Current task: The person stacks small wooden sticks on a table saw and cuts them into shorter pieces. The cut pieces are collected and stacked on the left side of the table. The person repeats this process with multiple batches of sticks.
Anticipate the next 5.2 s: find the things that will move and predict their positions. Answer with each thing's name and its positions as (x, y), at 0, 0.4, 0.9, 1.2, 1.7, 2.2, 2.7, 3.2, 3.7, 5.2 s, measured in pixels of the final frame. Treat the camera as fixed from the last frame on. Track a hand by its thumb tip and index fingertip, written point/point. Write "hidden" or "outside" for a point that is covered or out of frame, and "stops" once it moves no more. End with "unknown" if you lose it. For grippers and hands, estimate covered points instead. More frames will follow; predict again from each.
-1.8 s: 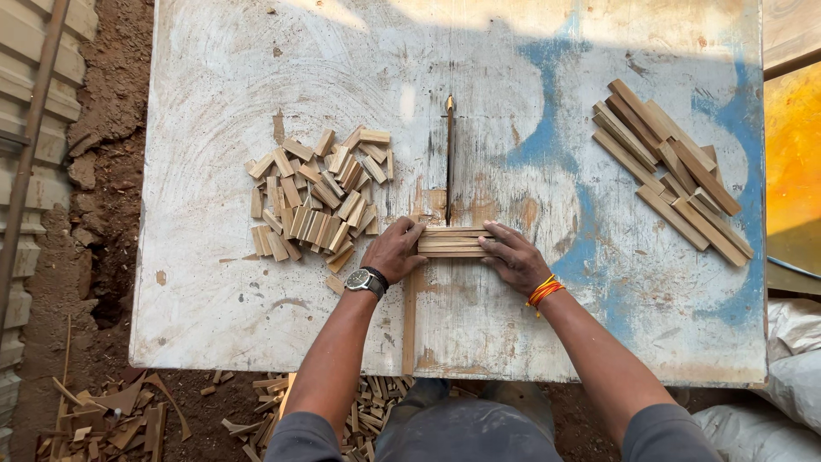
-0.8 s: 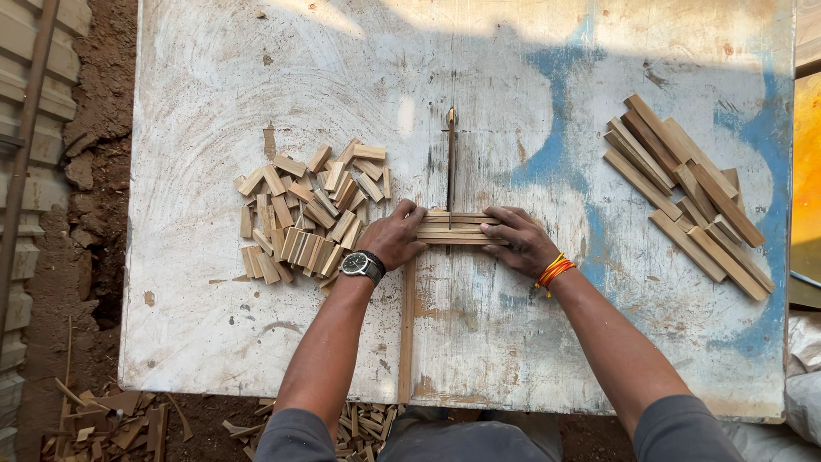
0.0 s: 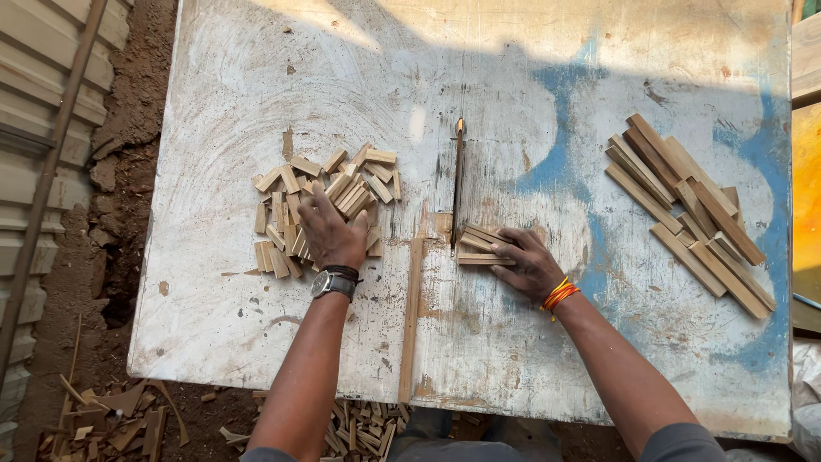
bundle of wooden sticks: (482, 246) (436, 320) (436, 316) (434, 312) (438, 277) (444, 239) (447, 221) (452, 211) (481, 232) (442, 389)
bunch of short wooden blocks: (346, 196) (351, 214) (351, 214) (351, 214) (351, 214) (351, 214) (351, 214) (351, 214) (351, 214) hidden
bunch of short wooden blocks: hidden hidden hidden hidden hidden hidden hidden hidden (397, 237) (308, 450)
left hand: (365, 213)/(319, 181) (423, 345)/(426, 294) (415, 333)/(418, 295) (416, 330)/(419, 291) (417, 293)/(419, 255) (424, 257)/(425, 220) (427, 240)/(428, 204) (434, 228)/(434, 190) (400, 259)/(381, 227) outside/(289, 444)
right hand: (490, 270)/(488, 244) (450, 343)/(449, 322) (448, 338)/(451, 312) (453, 333)/(454, 310) (456, 296)/(453, 269) (459, 257)/(459, 232) (463, 239)/(467, 220) (466, 225)/(469, 208) (484, 252)/(489, 240) (447, 387)/(450, 374)

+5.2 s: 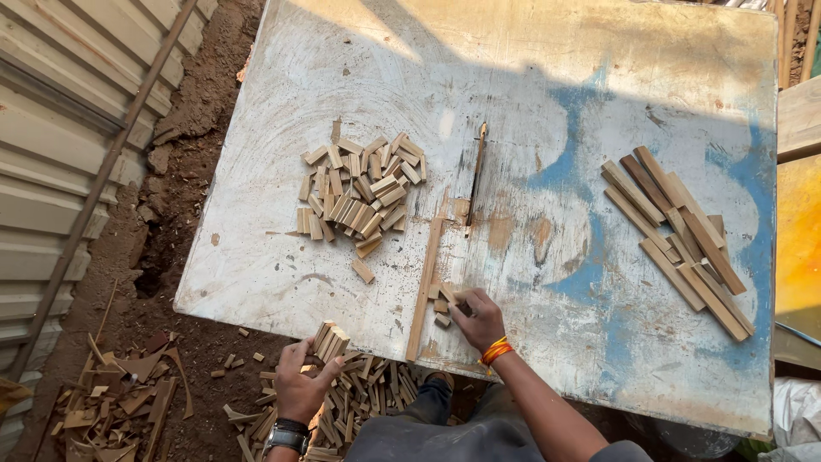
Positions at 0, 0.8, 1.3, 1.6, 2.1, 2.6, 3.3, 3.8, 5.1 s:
bundle of wooden sticks: (444, 303) (422, 341) (372, 366) (371, 369) (391, 362) (196, 338) hidden hidden hidden
bunch of short wooden blocks: (330, 343) (333, 330) (303, 370) (315, 354) hidden hidden hidden hidden hidden
bundle of wooden sticks: hidden hidden hidden hidden hidden hidden (742, 325) (720, 349) (676, 351)
left hand: (339, 360)/(315, 337) (341, 351)/(318, 322) (287, 382)/(309, 374) (310, 365)/(324, 352) (358, 348)/(367, 315) (210, 354)/(208, 339) (518, 397)/(507, 379) (720, 388)/(701, 356) (668, 394)/(650, 363)
right hand: (448, 302)/(451, 292) (432, 344)/(427, 334) (385, 364)/(379, 353) (383, 368)/(379, 355) (403, 379)/(405, 353) (432, 381)/(435, 346) (737, 340)/(757, 318) (729, 361)/(717, 342) (687, 369)/(671, 360)

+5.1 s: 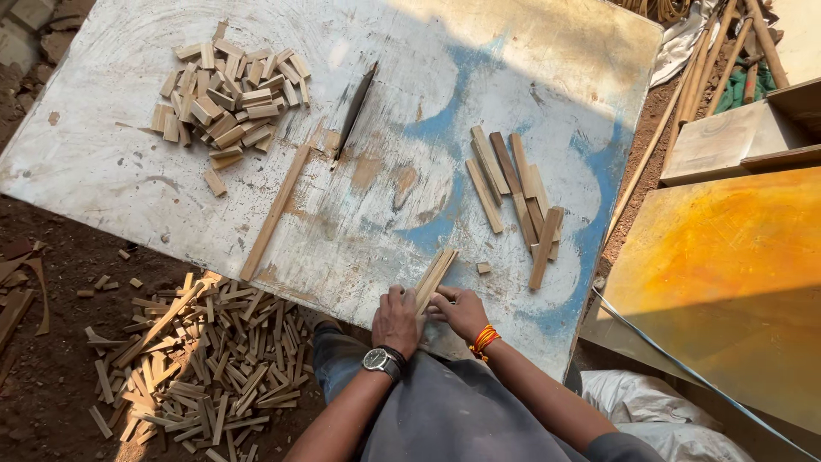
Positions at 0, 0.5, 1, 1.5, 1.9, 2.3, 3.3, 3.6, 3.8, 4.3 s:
bundle of wooden sticks: (434, 278) (430, 277) (425, 284) (431, 269) (435, 263) (436, 262) (435, 269) (427, 267) (423, 273) (421, 289)
brown wooden stick: (545, 248) (545, 248) (545, 248) (545, 248) (545, 248) (545, 248) (545, 248) (526, 274) (528, 270) (455, 258)
pale wooden stick: (484, 195) (468, 207) (426, 222) hidden hidden hidden hidden hidden hidden hidden
pale wooden stick: (490, 160) (490, 160) (490, 160) (490, 160) (485, 147) (474, 151) (524, 174) (528, 224) stops
left hand: (421, 317)/(413, 287) (398, 296)/(403, 272) (403, 292)/(413, 252) (404, 282)/(405, 257) (402, 282)/(398, 254) (402, 283)/(399, 250) (400, 287)/(398, 250) (398, 289)/(393, 255) (392, 292)/(389, 260) (388, 305)/(389, 267)
right hand: (430, 290)/(426, 285) (477, 231)/(469, 222) (420, 253)/(424, 228) (422, 229)/(419, 219) (487, 146)/(493, 144) (480, 151)/(482, 147) (505, 151)/(518, 140) (545, 255)/(526, 233) (545, 257)/(541, 240) (465, 259)/(453, 263)

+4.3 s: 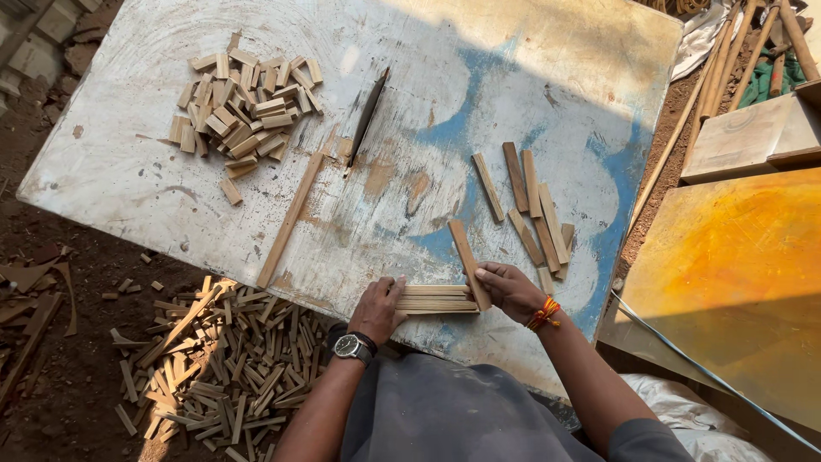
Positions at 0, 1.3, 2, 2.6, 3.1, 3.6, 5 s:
bundle of wooden sticks: (436, 299) (410, 273) (277, 193) (270, 196) (265, 198) (264, 199) (271, 194)
left hand: (403, 316)/(404, 277) (391, 290)/(378, 240) (254, 218)/(246, 168) (233, 208)/(247, 167) (227, 206)/(241, 168) (223, 206)/(240, 169) (228, 201)/(245, 165)
right hand: (480, 270)/(468, 273) (425, 300)/(429, 251) (282, 218)/(294, 176) (281, 220)/(302, 200) (274, 224)/(292, 206) (272, 225)/(301, 194) (290, 226)/(305, 196)

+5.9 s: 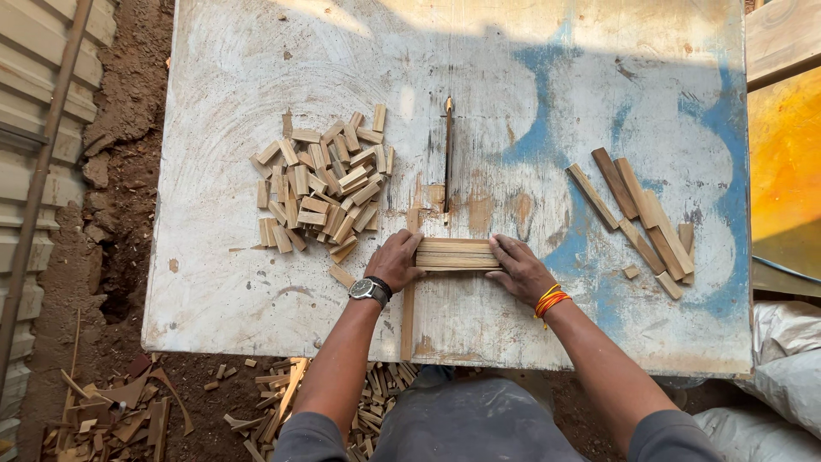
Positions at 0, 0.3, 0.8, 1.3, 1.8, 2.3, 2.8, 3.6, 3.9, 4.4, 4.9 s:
bundle of wooden sticks: (457, 254) (460, 229) (460, 217) (459, 212) (459, 202) (458, 188) (462, 175) (446, 260) (444, 246) (447, 202) (449, 181)
left hand: (421, 275)/(420, 235) (425, 250)/(425, 210) (427, 239)/(425, 197) (425, 233)/(424, 192) (424, 223)/(423, 183) (424, 207)/(423, 170) (428, 195)/(427, 158) (429, 283)/(427, 239) (422, 266)/(420, 228) (428, 223)/(424, 185) (429, 201)/(426, 166)
right hand: (486, 275)/(488, 235) (486, 249)/(489, 208) (486, 236)/(489, 195) (484, 231)/(488, 191) (486, 223)/(488, 183) (485, 207)/(486, 169) (484, 193)/(487, 155) (465, 280)/(464, 243) (468, 268)/(469, 232) (470, 220)/(469, 187) (472, 200)/(469, 161)

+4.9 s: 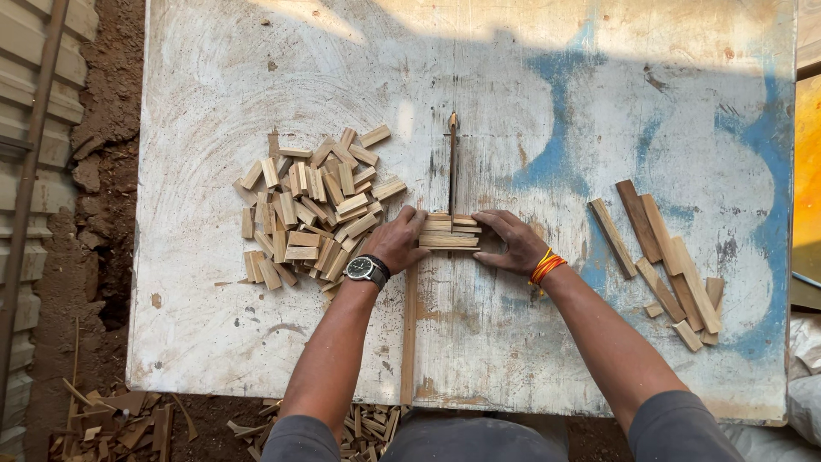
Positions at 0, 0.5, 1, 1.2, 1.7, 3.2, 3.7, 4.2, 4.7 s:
bundle of wooden sticks: (449, 232) (452, 221) (471, 274) (451, 332) (470, 364) hidden hidden hidden hidden
pale wooden stick: (695, 284) (695, 284) (695, 284) (695, 284) (695, 284) (743, 295) (734, 260) (814, 283) (754, 307)
pale wooden stick: (613, 237) (613, 237) (613, 237) (613, 237) (613, 237) (624, 247) (645, 232) (639, 259) (590, 300)
dark brown wooden stick: (639, 221) (639, 221) (639, 221) (639, 221) (639, 221) (639, 221) (621, 225) (617, 255) (569, 295)
tan wooden stick: (662, 234) (662, 234) (662, 234) (662, 234) (662, 234) (662, 234) (663, 245) (752, 253) (690, 267)
left hand: (426, 254)/(422, 212) (429, 244)/(426, 200) (396, 216)/(344, 187) (406, 308)/(380, 263) (448, 390)/(458, 356) (742, 303)/(724, 283) (765, 268)/(747, 250) (759, 310)/(729, 284) (701, 361)/(671, 349)
right hand: (475, 256)/(472, 212) (474, 244)/(468, 201) (483, 289)/(477, 255) (472, 342)/(465, 314) (470, 381)/(474, 352) (813, 344)/outside outside outside outside

